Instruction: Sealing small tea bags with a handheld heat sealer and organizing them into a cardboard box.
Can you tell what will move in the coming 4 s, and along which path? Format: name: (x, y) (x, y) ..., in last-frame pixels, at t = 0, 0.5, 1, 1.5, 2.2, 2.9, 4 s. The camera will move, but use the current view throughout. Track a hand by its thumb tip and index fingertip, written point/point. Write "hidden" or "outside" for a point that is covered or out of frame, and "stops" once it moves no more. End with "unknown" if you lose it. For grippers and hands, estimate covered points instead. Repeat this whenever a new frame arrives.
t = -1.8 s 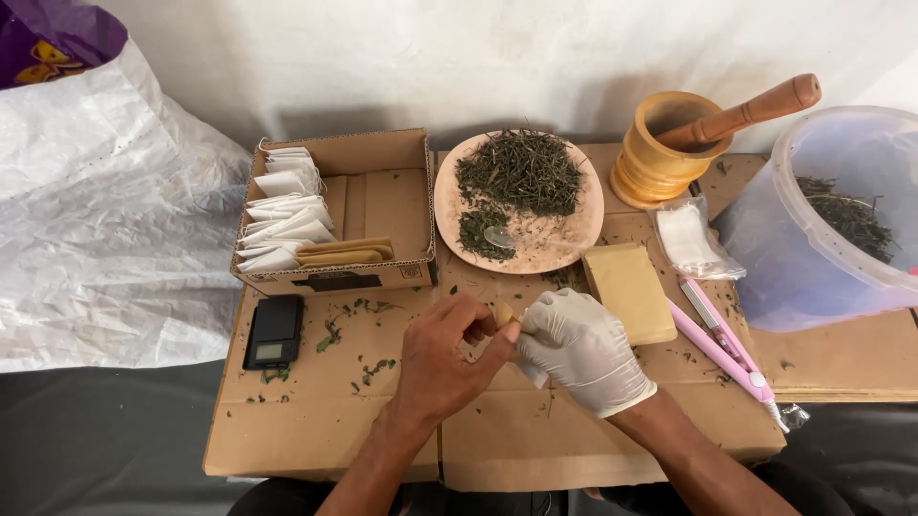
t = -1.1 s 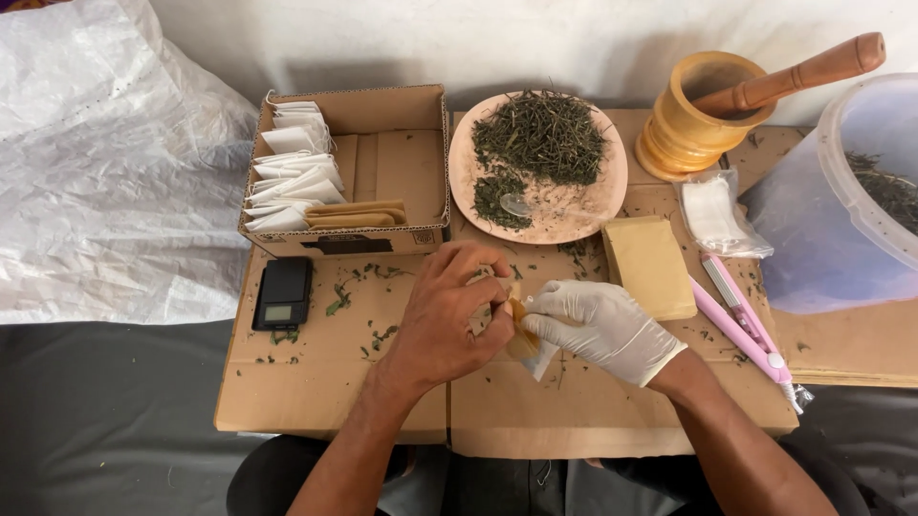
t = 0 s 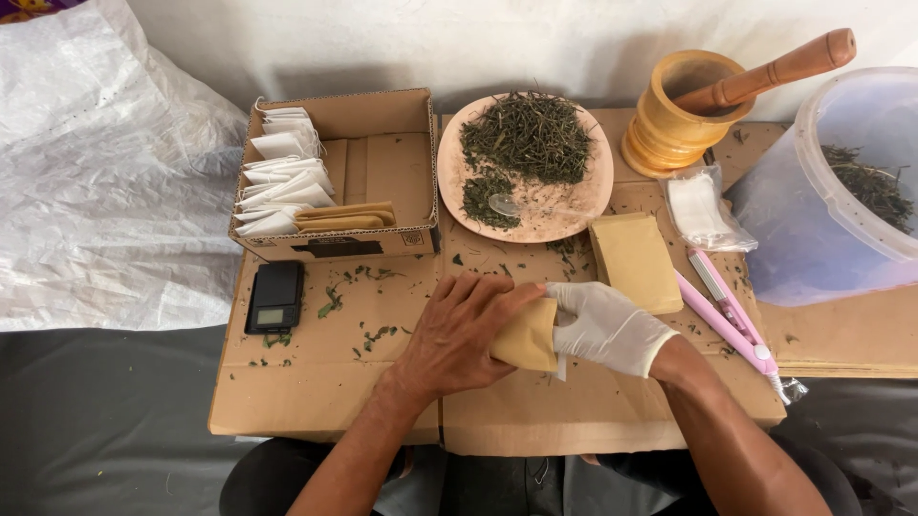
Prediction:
brown kraft paper pouch: (525, 334) (515, 319) (518, 315) (515, 302) (507, 292) (502, 299) (509, 308)
small white tea bag: (561, 358) (563, 313) (567, 294) (542, 281) (530, 271) (521, 285) hidden
left hand: (515, 350)/(544, 285) (510, 342)/(519, 278) (520, 345)/(510, 272) (529, 338)/(501, 258) (525, 312)/(493, 252) (514, 305)/(494, 258) (522, 306)/(495, 288)
right hand: (535, 338)/(527, 306) (545, 305)/(536, 289) (572, 287)/(564, 273) (537, 278)/(538, 259) (529, 279)/(534, 271) (528, 301)/(518, 290) (497, 337)/(494, 320)

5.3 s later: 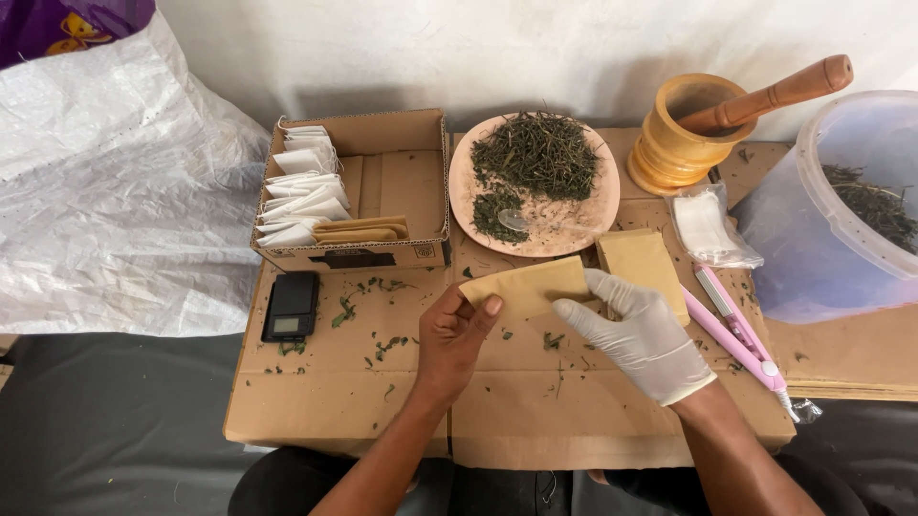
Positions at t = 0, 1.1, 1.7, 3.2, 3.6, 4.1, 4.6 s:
brown kraft paper pouch: (526, 288) (510, 330) (505, 346) (508, 307) (497, 297) stops
pink handheld heat sealer: (734, 330) (734, 330) (734, 330) (734, 330) (728, 314) (728, 318) (793, 286)
left hand: (497, 304)/(497, 286) (495, 303)/(497, 294) (506, 313)/(502, 292) (489, 292)/(497, 284) (470, 290)/(479, 276) stops
right hand: (556, 313)/(561, 285) (539, 311)/(544, 305) (516, 322)/(527, 333) (635, 260)/(636, 238) (705, 317)/(740, 280) (708, 321)/(735, 308) (793, 310)/(813, 277)

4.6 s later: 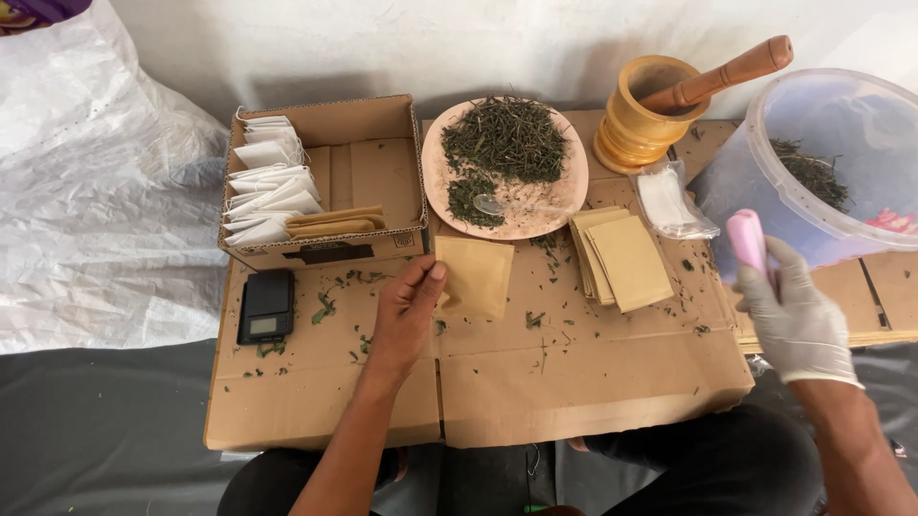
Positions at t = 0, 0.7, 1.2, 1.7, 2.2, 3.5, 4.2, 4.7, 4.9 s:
brown kraft paper pouch: (472, 278) (521, 313) (517, 321) (511, 333) (506, 336) (506, 327) (511, 297) (525, 288) (533, 279)
pink handheld heat sealer: (750, 251) (572, 298) (554, 296) (535, 308) (532, 311) (532, 313) (550, 279) (566, 266) (579, 257)
left hand: (442, 274)/(454, 263) (489, 294)/(510, 290) (491, 296)/(511, 291) (513, 317)/(512, 283) (509, 317)/(507, 289) (506, 319)/(507, 286) (501, 308)/(504, 291) (494, 298)/(508, 295) (499, 304)/(507, 298)
right hand: (747, 276)/(762, 244) (558, 335)/(560, 274) (548, 325)/(541, 283) (543, 332)/(534, 294) (538, 336)/(527, 297) (539, 338)/(530, 295) (559, 303)/(560, 265) (571, 289)/(574, 256) (587, 280)/(588, 250)

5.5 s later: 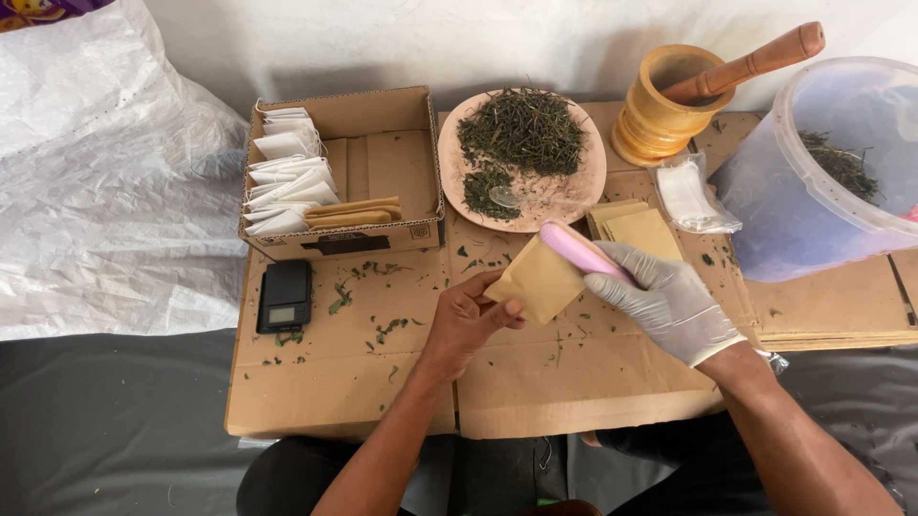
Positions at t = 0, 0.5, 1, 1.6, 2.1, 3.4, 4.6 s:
brown kraft paper pouch: (536, 280) (530, 285) (526, 287) (523, 299) (518, 325) stops
pink handheld heat sealer: (585, 255) (575, 265) (573, 263) (565, 275) (551, 294) stops
left hand: (521, 301)/(518, 277) (514, 292)/(517, 294) (532, 307)/(521, 271) (527, 311)/(524, 302) (521, 311)/(518, 307) (529, 313)/(526, 313) (523, 299)/(519, 322)
right hand: (591, 282)/(592, 252) (578, 291)/(580, 261) (578, 291)/(579, 261) (569, 303)/(570, 270) (553, 320)/(554, 284) (549, 320)/(549, 283) (549, 320)/(546, 285)

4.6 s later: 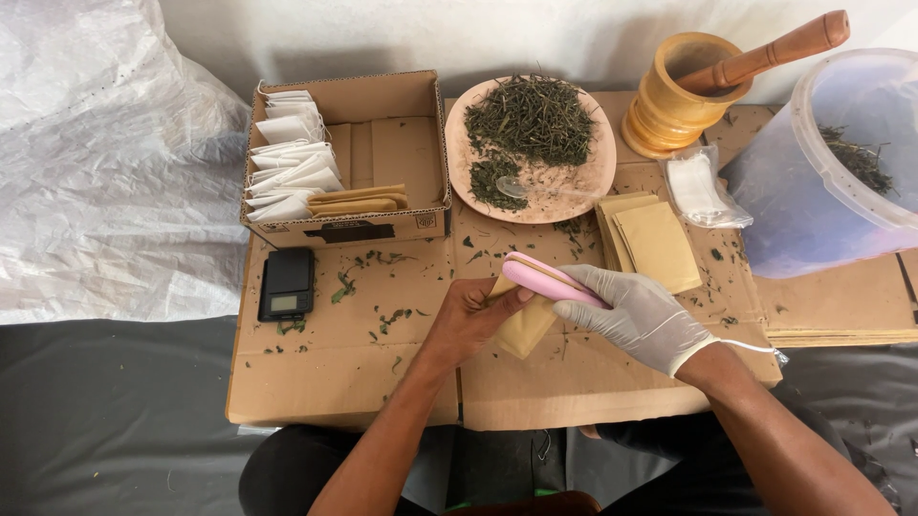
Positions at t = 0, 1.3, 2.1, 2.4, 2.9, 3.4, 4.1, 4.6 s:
brown kraft paper pouch: (522, 318) (520, 321) (522, 314) (529, 308) (530, 309) (529, 297) (509, 271) (501, 261)
pink handheld heat sealer: (554, 282) (552, 285) (554, 284) (564, 277) (567, 278) (594, 270) (763, 269) (736, 277)
left hand: (529, 292)/(525, 315) (531, 299)/(530, 305) (530, 293)/(532, 304) (512, 279)/(525, 304) (514, 282)/(523, 306) (511, 277)/(524, 296) (492, 265)/(505, 268) (482, 258)/(495, 253)
right hand: (555, 313)/(553, 278) (556, 312)/(555, 277) (556, 309)/(557, 273) (567, 301)/(567, 268) (569, 302)/(568, 270) (585, 301)/(589, 252) (741, 290)/(765, 257) (711, 297)/(735, 291)

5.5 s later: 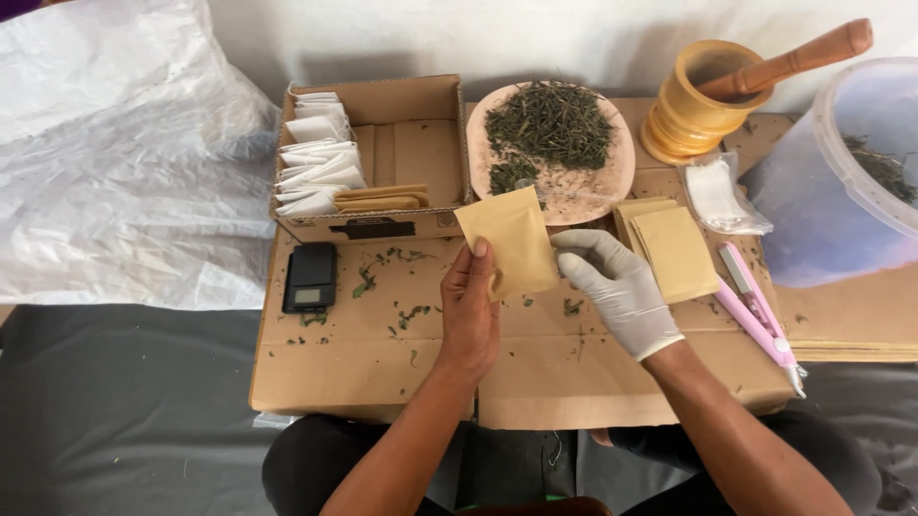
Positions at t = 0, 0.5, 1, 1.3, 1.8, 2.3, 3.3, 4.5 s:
brown kraft paper pouch: (508, 242) (516, 251) (521, 275) (431, 146) (413, 157) (399, 175) (393, 189) hidden
left hand: (480, 251)/(493, 233) (463, 228)/(434, 178) (496, 287)/(508, 279) (395, 146)/(419, 129) (390, 147)/(402, 144) (374, 168)/(385, 166) (361, 194)/(375, 189) (448, 196)/(433, 214)
right hand: (559, 260)/(559, 237) (551, 257)/(557, 250) (539, 281)/(544, 277) (616, 261)/(616, 217) (614, 314)/(610, 287) (592, 311)/(583, 292) (582, 318)/(571, 302) (573, 323)/(562, 310)

